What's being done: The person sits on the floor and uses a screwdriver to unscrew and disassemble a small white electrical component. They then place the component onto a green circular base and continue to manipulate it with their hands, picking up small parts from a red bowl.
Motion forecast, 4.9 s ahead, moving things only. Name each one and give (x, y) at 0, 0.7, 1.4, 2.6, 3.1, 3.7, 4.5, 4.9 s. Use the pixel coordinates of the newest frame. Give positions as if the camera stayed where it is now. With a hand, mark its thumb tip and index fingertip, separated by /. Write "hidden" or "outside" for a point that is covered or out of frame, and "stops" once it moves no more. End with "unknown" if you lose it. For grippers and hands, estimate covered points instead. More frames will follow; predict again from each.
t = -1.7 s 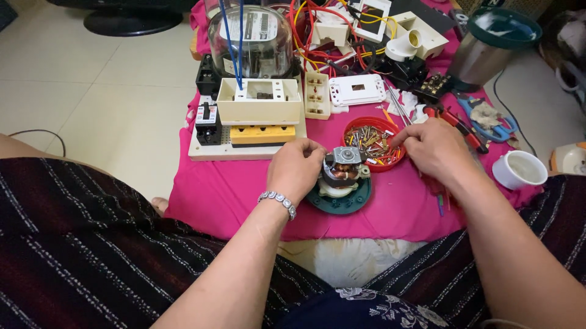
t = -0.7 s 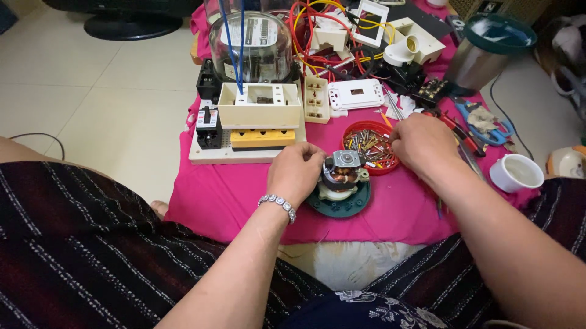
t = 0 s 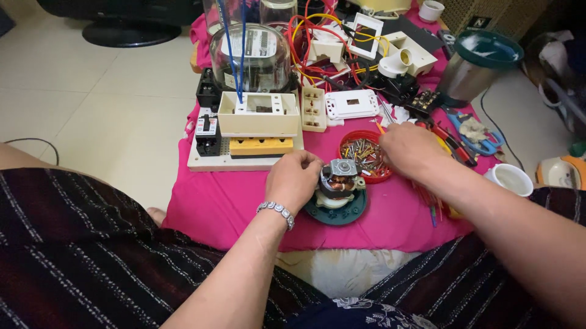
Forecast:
right hand: (388, 152)/(393, 150) (383, 155)/(377, 154) (371, 178)/(363, 167) (368, 191)/(363, 174) (369, 192)/(366, 178) (369, 187)/(365, 177) (367, 187)/(365, 180) (364, 185)/(365, 179)

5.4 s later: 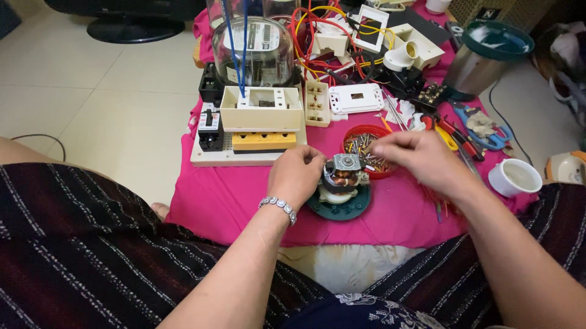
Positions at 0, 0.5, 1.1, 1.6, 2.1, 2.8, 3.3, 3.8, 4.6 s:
left hand: (320, 160)/(323, 164) (319, 161)/(322, 164) (319, 163)/(322, 165) (323, 146)/(321, 145) (305, 174)/(305, 174) (302, 174)/(301, 175) (308, 177)/(303, 178) stops
right hand: (377, 153)/(372, 151) (390, 146)/(381, 145) (376, 148)/(375, 145) (335, 142)/(334, 140) (353, 147)/(351, 143) (371, 145)/(369, 141) (413, 152)/(397, 153) (415, 149)/(389, 147) (404, 153)/(377, 150)

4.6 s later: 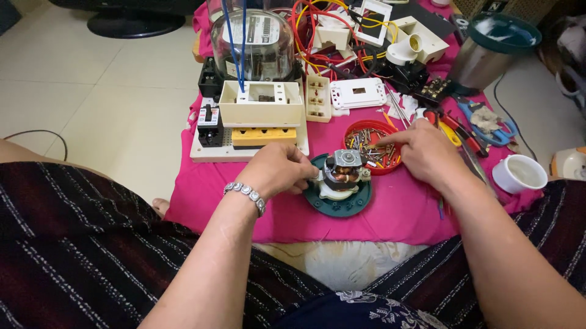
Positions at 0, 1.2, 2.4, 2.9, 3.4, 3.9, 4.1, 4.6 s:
small metal screw: hidden hidden hidden (368, 151) (374, 120) (359, 129) (350, 133) (336, 139)
left hand: (310, 172)/(307, 173) (312, 172)/(309, 172) (308, 166)/(309, 170) (311, 170)/(309, 170) (313, 173)/(309, 168) (313, 167)/(311, 166) (304, 149)/(304, 152) (330, 145)/(331, 134)
right hand: (410, 147)/(382, 144) (404, 148)/(381, 151) (375, 154)/(373, 150) (372, 154)/(373, 153) (380, 121)/(374, 116) (365, 130)/(357, 116) (356, 135)/(353, 117) (346, 140)/(341, 113)

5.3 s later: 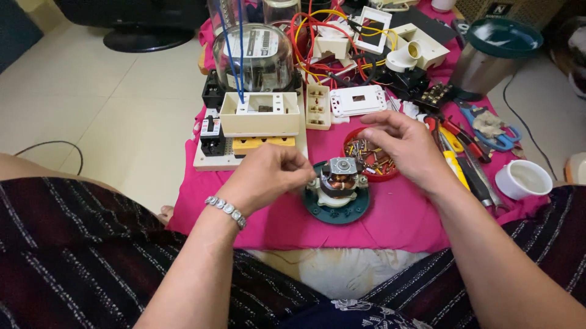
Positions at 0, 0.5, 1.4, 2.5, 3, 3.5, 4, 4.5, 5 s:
right hand: (366, 135)/(361, 118) (364, 140)/(361, 125) (362, 143)/(357, 131) (363, 146)/(358, 136) stops

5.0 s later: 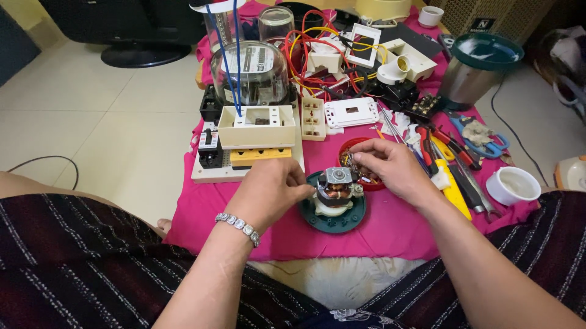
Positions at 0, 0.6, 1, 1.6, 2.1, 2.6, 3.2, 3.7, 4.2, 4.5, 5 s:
red-handled screwdriver: hidden hidden hidden (413, 171) (413, 171) (411, 176) (452, 105) (443, 108) (418, 123) (414, 120) (410, 121)
left hand: (306, 193)/(303, 189) (308, 195)/(305, 191) (305, 194)/(303, 190) (305, 197)/(304, 191) (303, 197)/(305, 193) (302, 197)/(303, 194) (302, 196)/(306, 191) (307, 203)/(307, 191) (305, 194)/(305, 193) (304, 196)/(309, 190) (365, 200)/(356, 172)
right hand: (357, 159)/(353, 151) (357, 160)/(354, 151) (359, 158)/(355, 150) (406, 141)/(405, 134) (420, 163)/(424, 165) (415, 191)/(424, 183) (448, 107)/(453, 89) (445, 98)/(438, 96) (405, 142)/(398, 140) (399, 159)/(394, 150) (394, 160)/(391, 153)

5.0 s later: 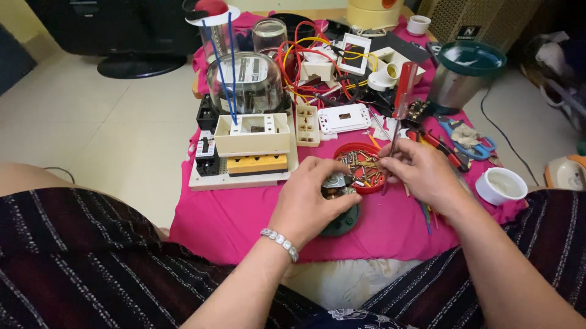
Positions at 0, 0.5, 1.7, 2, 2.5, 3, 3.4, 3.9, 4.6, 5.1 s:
left hand: (356, 201)/(346, 174) (352, 199)/(345, 187) (356, 184)/(348, 180) (348, 188)/(347, 183) (358, 197)/(344, 181) (353, 189)/(349, 180) (355, 194)/(343, 180) (353, 192)/(351, 184) (352, 193)/(346, 187) (352, 190)/(345, 187)

